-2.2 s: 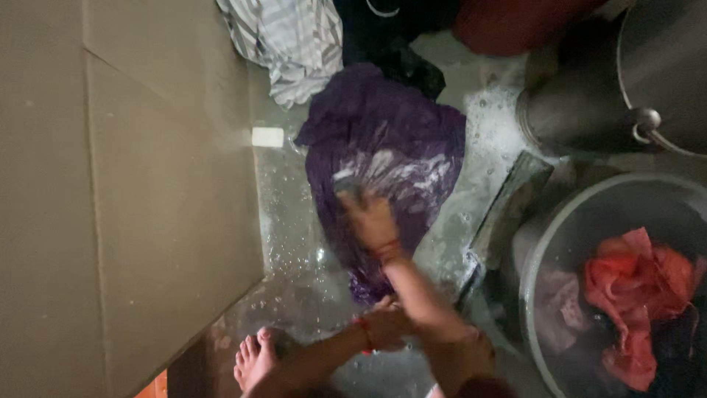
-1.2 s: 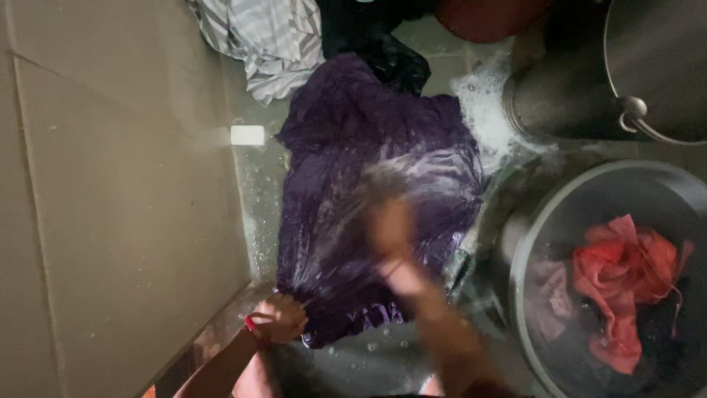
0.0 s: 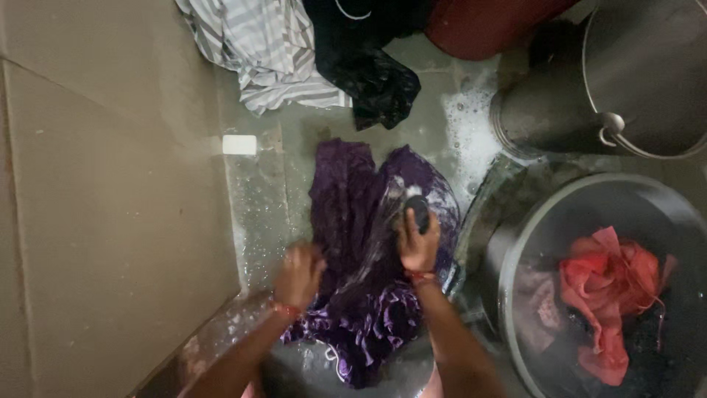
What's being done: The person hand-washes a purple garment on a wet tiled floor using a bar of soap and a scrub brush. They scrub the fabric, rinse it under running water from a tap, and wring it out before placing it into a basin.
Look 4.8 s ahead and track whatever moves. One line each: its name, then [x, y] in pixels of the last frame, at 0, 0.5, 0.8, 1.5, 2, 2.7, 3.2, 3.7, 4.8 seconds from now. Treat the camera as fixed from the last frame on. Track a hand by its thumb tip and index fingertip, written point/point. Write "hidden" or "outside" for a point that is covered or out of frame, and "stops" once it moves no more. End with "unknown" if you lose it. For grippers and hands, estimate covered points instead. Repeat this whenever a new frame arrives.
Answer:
purple garment: [370, 254] [378, 258] [375, 259] [382, 263] [365, 264] [367, 264] [364, 237] [380, 234] [388, 253]
scrub brush with green bristles: [416, 214] [422, 220] [425, 219] [433, 215] [437, 213] [438, 211] [439, 210] [324, 167] [320, 223]
off-white soap bar: hidden hidden [299, 242] [249, 159] stops
left hand: [336, 268]/[329, 252] [349, 278]/[351, 277] [300, 245]/[293, 246] [388, 303]/[408, 287] [386, 192]/[368, 187] [407, 212]/[398, 198] [374, 188]/[366, 155] [383, 298]/[390, 273] [320, 281]/[320, 269]
right hand: [402, 225]/[410, 208] [408, 226]/[417, 207] [407, 225]/[417, 207] [410, 224]/[419, 204] [409, 221]/[421, 204] [410, 228]/[438, 214] [406, 216]/[417, 199] [321, 193]/[315, 170] [322, 232]/[330, 210]

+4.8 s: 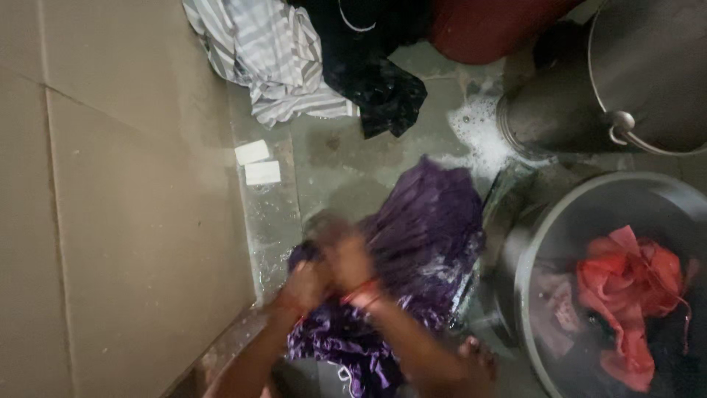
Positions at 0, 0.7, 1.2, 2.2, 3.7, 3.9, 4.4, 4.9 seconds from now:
purple garment: [398, 260] [359, 290] [359, 293] [365, 315] hidden [545, 188] [385, 243] [378, 238]
scrub brush with green bristles: [329, 232] [409, 206] [432, 183] [314, 136] stops
pink patterned cloth: [557, 310] [557, 310] [557, 310] [557, 310] [557, 310] [552, 305] [541, 292] [530, 279]
left hand: [331, 289]/[330, 278] [299, 304]/[289, 295] [300, 302]/[290, 293] [356, 277]/[349, 249] unknown
right hand: [332, 241]/[339, 219] [386, 221]/[378, 202] [405, 189]/[412, 171] [365, 285]/[368, 259] unknown

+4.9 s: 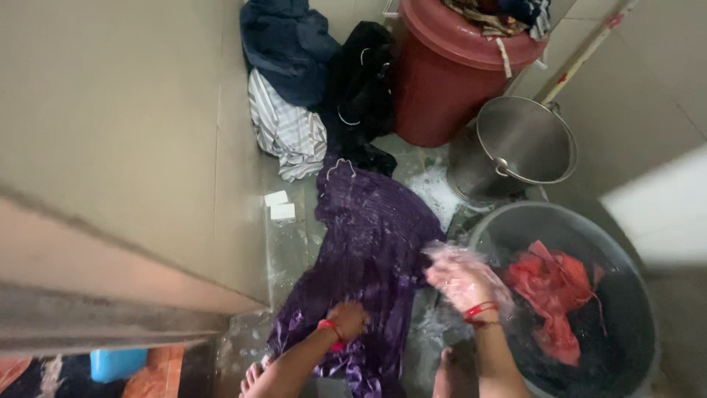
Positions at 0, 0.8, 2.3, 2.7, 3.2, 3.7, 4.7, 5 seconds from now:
purple garment: [365, 260] [371, 246] [379, 220] [374, 223] stops
off-white soap bar: [283, 211] [283, 211] [283, 211] [283, 211] [283, 211] [283, 211] [270, 212] [291, 226]
pink patterned cloth: [470, 276] [473, 278] [473, 278] [473, 278] [506, 272] [544, 268] stops
left hand: [364, 323]/[364, 317] [361, 210]/[359, 206] [362, 311]/[357, 275] [358, 325]/[347, 278] [357, 328]/[346, 275] [355, 331]/[346, 276] [277, 226]/[272, 214] [307, 241]/[287, 234]
right hand: [450, 268]/[438, 262] [382, 244]/[393, 227] [394, 244]/[406, 227] [420, 275]/[436, 246] [524, 266]/[528, 261] [486, 270]/[476, 274] [342, 307]/[349, 278] [349, 302]/[353, 281]

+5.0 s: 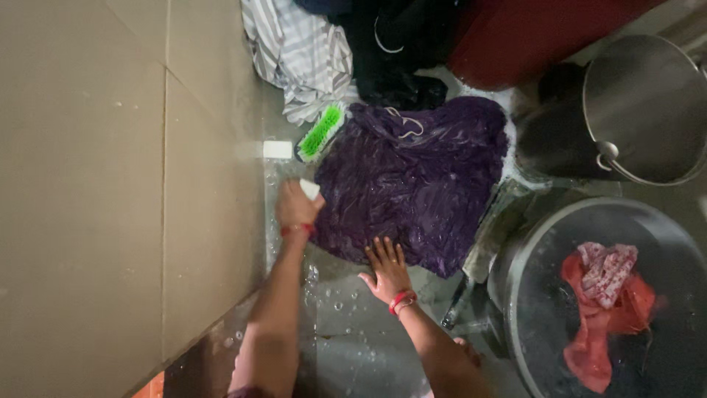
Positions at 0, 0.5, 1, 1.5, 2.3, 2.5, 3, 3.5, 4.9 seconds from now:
purple garment: [409, 186] [411, 183] [400, 171] [403, 178] [403, 180] [401, 182] [417, 193] [418, 202] [395, 245]
off-white soap bar: [308, 189] [439, 249] [468, 173] [415, 199] [325, 244] hidden hidden hidden [417, 214]
left hand: [323, 196]/[299, 185] [357, 252]/[352, 237] [322, 263]/[322, 242] [308, 281]/[314, 262] [304, 283]/[306, 270] [312, 287]/[319, 273] [382, 302]/[380, 298] [371, 340]/[364, 337] [380, 275]/[379, 254]
right hand: [365, 271]/[372, 248] [425, 247]/[438, 240] [454, 175]/[458, 178] [438, 199]/[441, 185] [346, 244]/[345, 228] [447, 206]/[456, 192] [386, 267]/[383, 258] [367, 262]/[361, 257] [415, 224]/[420, 220]

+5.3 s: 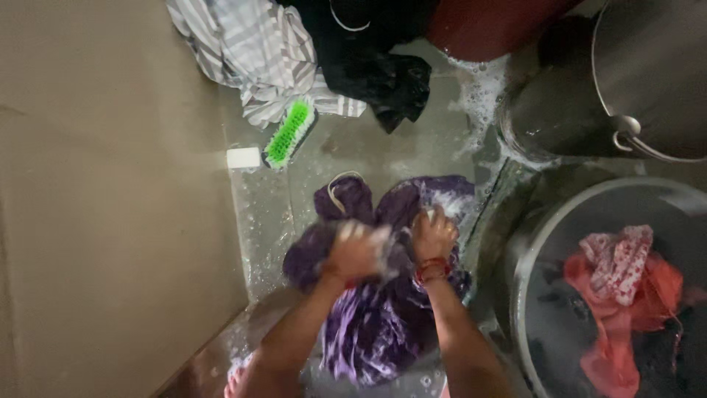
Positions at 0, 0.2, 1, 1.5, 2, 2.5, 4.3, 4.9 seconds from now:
purple garment: [376, 276] [380, 272] [353, 298] [346, 310] [357, 237] [351, 241] [364, 183] [355, 195]
scrub brush with green bristles: [288, 133] [288, 133] [288, 133] [288, 133] [282, 125] [311, 149] [344, 242] [326, 300]
off-white soap bar: [431, 214] [433, 215] [364, 120] stops
left hand: [383, 263]/[374, 247] [382, 255]/[380, 239] [340, 278]/[324, 242] [347, 239]/[336, 233] [329, 251]/[318, 221] [328, 251]/[317, 222] [311, 301]/[315, 293] [295, 315]/[289, 311]
right hand: [422, 219]/[425, 209] [415, 218]/[421, 210] [377, 239]/[393, 204] [378, 267]/[374, 248] [296, 147]/[275, 132] [300, 149]/[300, 147] [339, 255]/[335, 239] [317, 292]/[328, 266]

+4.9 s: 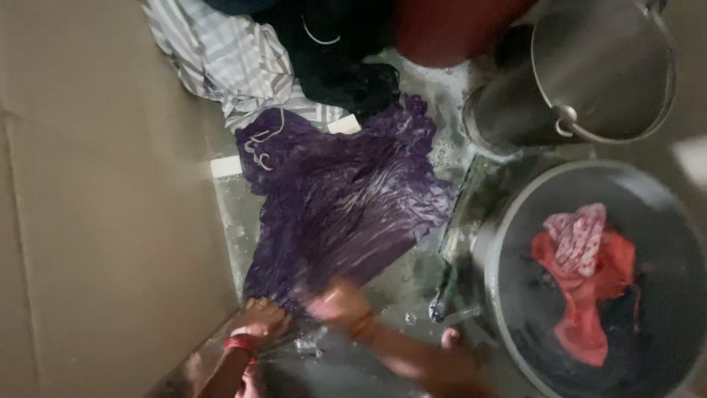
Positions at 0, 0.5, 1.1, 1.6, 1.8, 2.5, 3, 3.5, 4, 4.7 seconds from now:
purple garment: [337, 199] [336, 180] [332, 183] [323, 209] [324, 208] [329, 206] [342, 226] [339, 235] [331, 242] [346, 271]
scrub brush with green bristles: [315, 301] [384, 213] [414, 200] [357, 199] [310, 295] [278, 292] [379, 247] [312, 259] [352, 161] [397, 240]
left hand: [286, 320]/[279, 317] [378, 273]/[374, 263] [379, 267]/[372, 256] [337, 352]/[343, 341] [337, 350]/[339, 338] [341, 356]/[339, 341] [313, 216]/[295, 183] [280, 336]/[278, 328] [279, 332]/[271, 326] [331, 302]/[328, 269]
right hand: [305, 293]/[314, 268] [379, 224]/[380, 203] [402, 208]/[410, 186] [349, 225]/[343, 205] [307, 277]/[302, 258] [285, 267]/[273, 260] [370, 254]/[375, 234] [323, 264]/[315, 244] [339, 178]/[345, 178] [383, 249]/[390, 225]

